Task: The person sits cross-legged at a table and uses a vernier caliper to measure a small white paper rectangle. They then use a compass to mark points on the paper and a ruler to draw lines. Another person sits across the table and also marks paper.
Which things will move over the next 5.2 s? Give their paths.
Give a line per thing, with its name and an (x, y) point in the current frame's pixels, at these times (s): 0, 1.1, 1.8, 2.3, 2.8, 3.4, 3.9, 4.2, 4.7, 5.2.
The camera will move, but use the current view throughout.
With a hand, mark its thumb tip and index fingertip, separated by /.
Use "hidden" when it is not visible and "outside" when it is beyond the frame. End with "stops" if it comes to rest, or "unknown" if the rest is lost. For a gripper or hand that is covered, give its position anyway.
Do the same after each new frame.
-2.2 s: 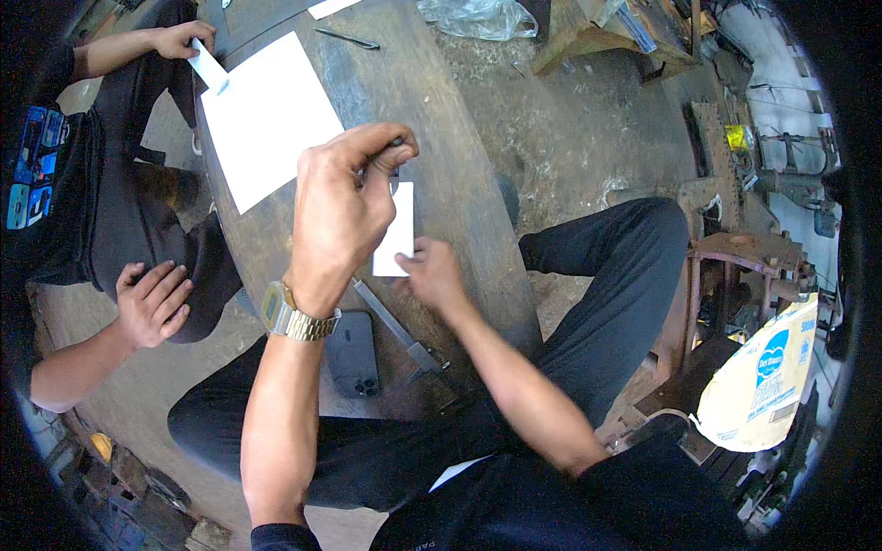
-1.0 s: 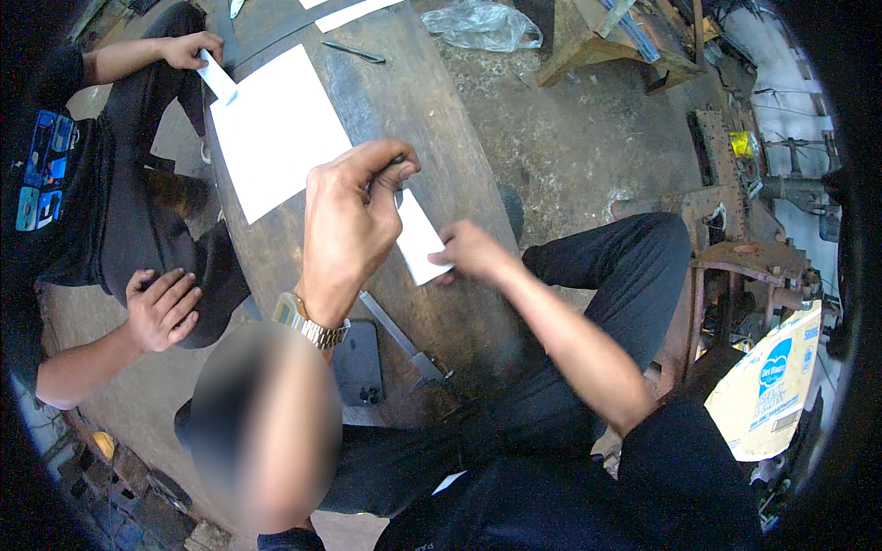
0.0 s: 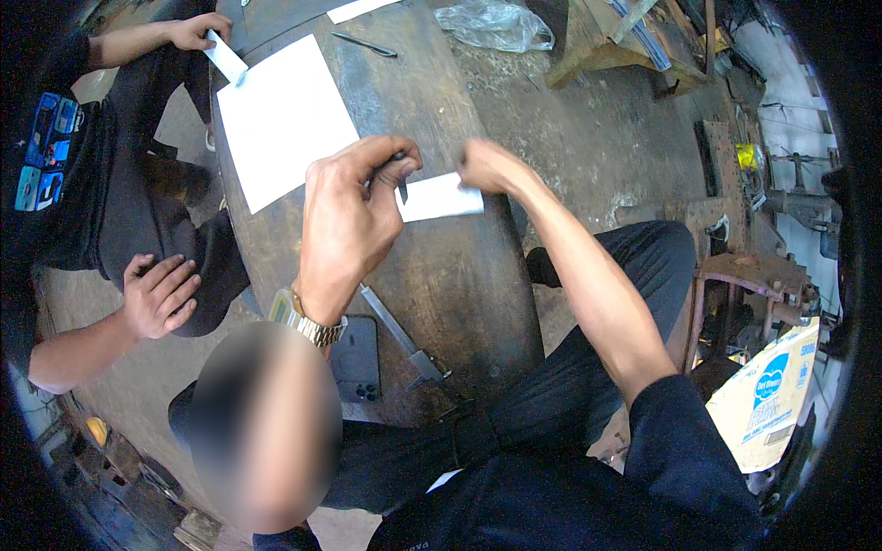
small white paper rectangle: (440, 197) (432, 269) (435, 256) (425, 243) (432, 247) (432, 247) (432, 247) (432, 247) (431, 219) (431, 248)
dark metal divider compass: (401, 183) (363, 227) (273, 293) (223, 330) (233, 397) (366, 342) (471, 286) (520, 257) (503, 250) (487, 243)
left hand: (400, 162)/(407, 154) (345, 192)/(356, 185) (238, 275)/(246, 256) (240, 289)/(245, 270) (227, 339)/(231, 320) (332, 322)/(344, 315) (376, 292)/(376, 253) (416, 259)/(397, 239) (436, 244)/(397, 205) (431, 253)/(400, 220)
right hand: (461, 183)/(468, 177) (423, 234)/(427, 225) (430, 228)/(435, 219) (445, 232)/(455, 204) (406, 312)/(415, 303) (421, 316)/(428, 280) (458, 298)/(462, 285) (496, 252)/(498, 259) (475, 255)/(484, 251) (474, 267)/(497, 253)

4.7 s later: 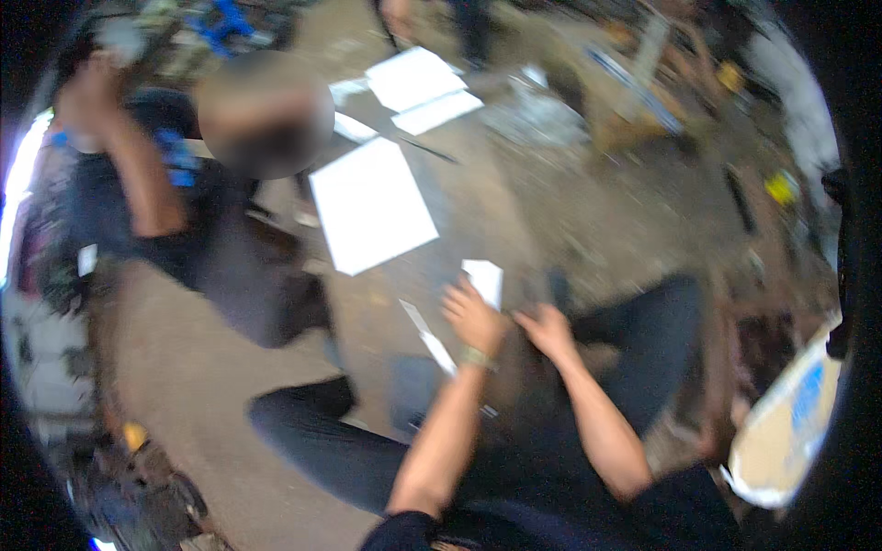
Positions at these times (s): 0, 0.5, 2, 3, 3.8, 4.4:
small white paper rectangle: (484, 287) (483, 308) (317, 342) (415, 308) (482, 351) (416, 318)
loosely folded white paper: (353, 128) (353, 128) (353, 128) (375, 233) (459, 343) (571, 16)
dark metal divider compass: (539, 309) (528, 306) (516, 321) stops
left hand: (490, 311)/(459, 279) (485, 318)/(461, 291) (320, 342)/(321, 316) (406, 316)/(380, 271) (436, 398)/(423, 367) (399, 327)/(387, 299)
right hand: (520, 319)/(529, 317) (520, 329)/(539, 318) (396, 184)/(411, 175) (382, 194)/(393, 172) (491, 291)/(466, 273) (618, 105)/(624, 82)

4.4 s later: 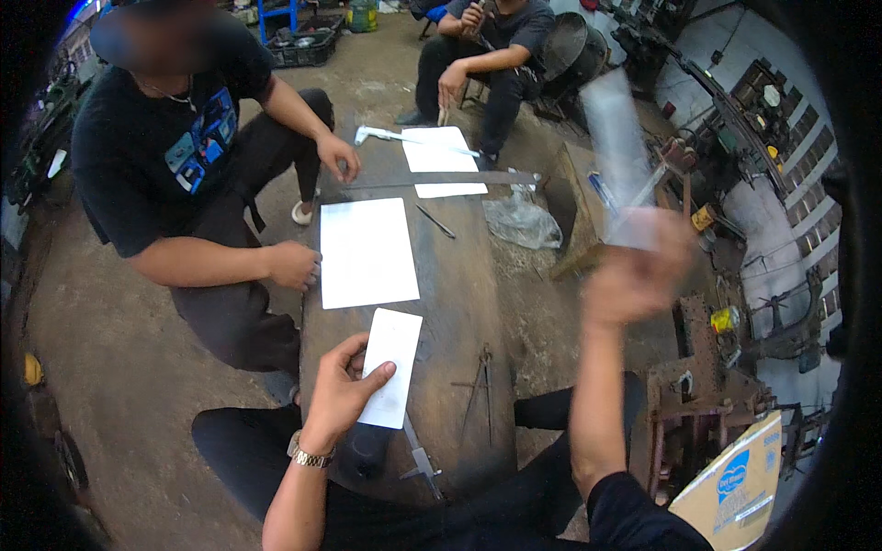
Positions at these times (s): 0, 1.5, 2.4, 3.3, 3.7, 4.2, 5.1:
small white paper rectangle: (390, 368) (361, 223) (396, 297) (353, 330) (424, 379) (438, 375) (438, 375)
loosely folded white paper: (620, 158) (430, 256) (434, 271) stops
steel vernier caliper: (418, 450) (418, 450) (418, 450) (418, 439) (510, 408) (520, 388) (482, 397)
left hand: (395, 368)/(387, 341) (382, 359)/(383, 346) (374, 333)/(364, 313) (344, 339)/(339, 326) (415, 387)/(405, 373) (443, 389)/(464, 382) (419, 388)/(453, 386)
right hand: (633, 234)/(643, 219) (404, 268)/(408, 266) (394, 288)/(393, 278) (396, 423)/(413, 408) (529, 383)/(520, 377) (610, 360)/(601, 344) (504, 383)/(512, 378)

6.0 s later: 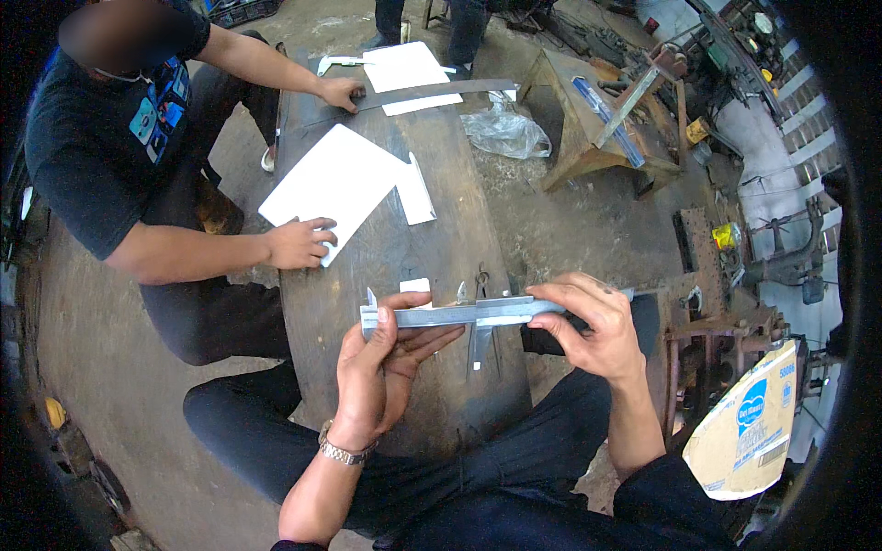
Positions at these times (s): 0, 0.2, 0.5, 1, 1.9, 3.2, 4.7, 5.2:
steel vernier caliper: (482, 313) (488, 317) (498, 339) (490, 356) (490, 376) (492, 387) stops
left hand: (378, 301)/(420, 295) (405, 321)/(393, 283) (420, 361)/(405, 313) (415, 376)/(395, 355) (433, 386)/(402, 363) (432, 392)/(402, 374) stops
right hand: (532, 324)/(535, 288) (541, 324)/(553, 296) (541, 340)/(575, 313) (535, 350)/(556, 323) (525, 362)/(572, 331) (530, 371)/(574, 342) stops

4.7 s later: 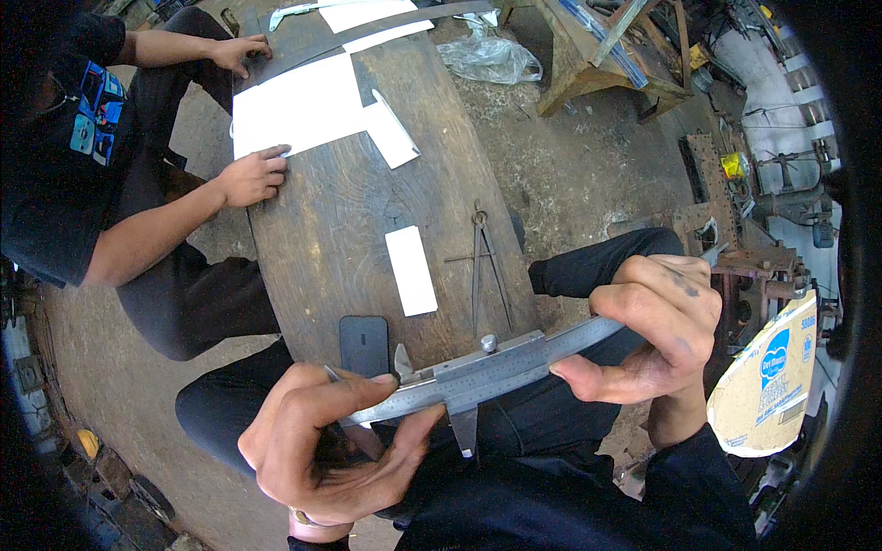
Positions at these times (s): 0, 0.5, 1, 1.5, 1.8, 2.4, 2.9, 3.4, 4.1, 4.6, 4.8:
left hand: (427, 392)/(371, 386) (423, 391)/(371, 384) (417, 393)/(368, 385) (410, 400)/(365, 396) (413, 399)/(357, 393) (414, 398)/(376, 398) (410, 420)/(353, 405) (418, 402)/(363, 395) (423, 401)/(370, 392) stops

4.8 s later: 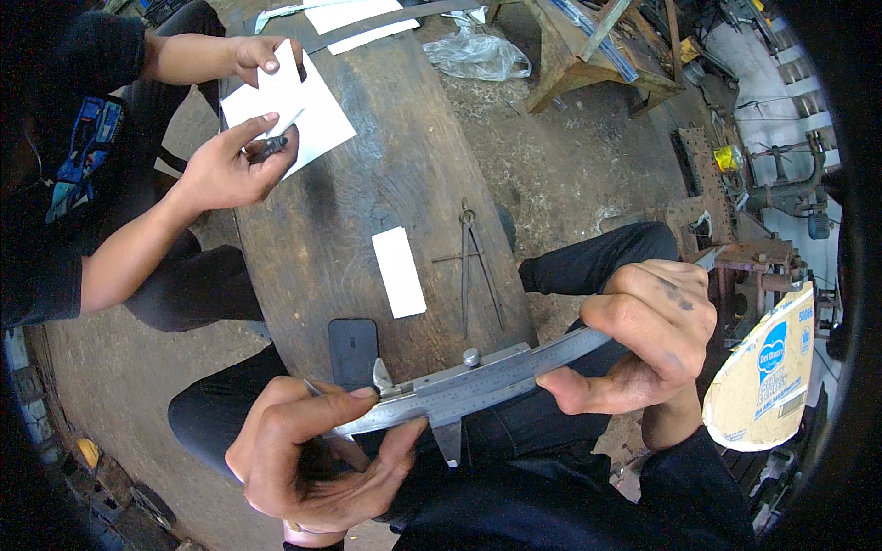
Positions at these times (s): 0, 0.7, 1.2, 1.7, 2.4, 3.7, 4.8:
steel vernier caliper: (491, 382) (486, 385) (485, 386) (484, 387) (498, 329) (393, 265) (331, 196)
left hand: (407, 404)/(350, 395) (404, 405)/(342, 398) (399, 407)/(345, 401) (398, 408)/(342, 405) (371, 357)/(395, 280) (290, 284)/(325, 250) (232, 286)/(267, 244)
right hand: (538, 366)/(600, 330) (528, 374)/(598, 328) (529, 377)/(598, 329) (531, 375)/(600, 332) (542, 329)/(583, 298) (367, 246)/(358, 236) (506, 221)/(510, 215)

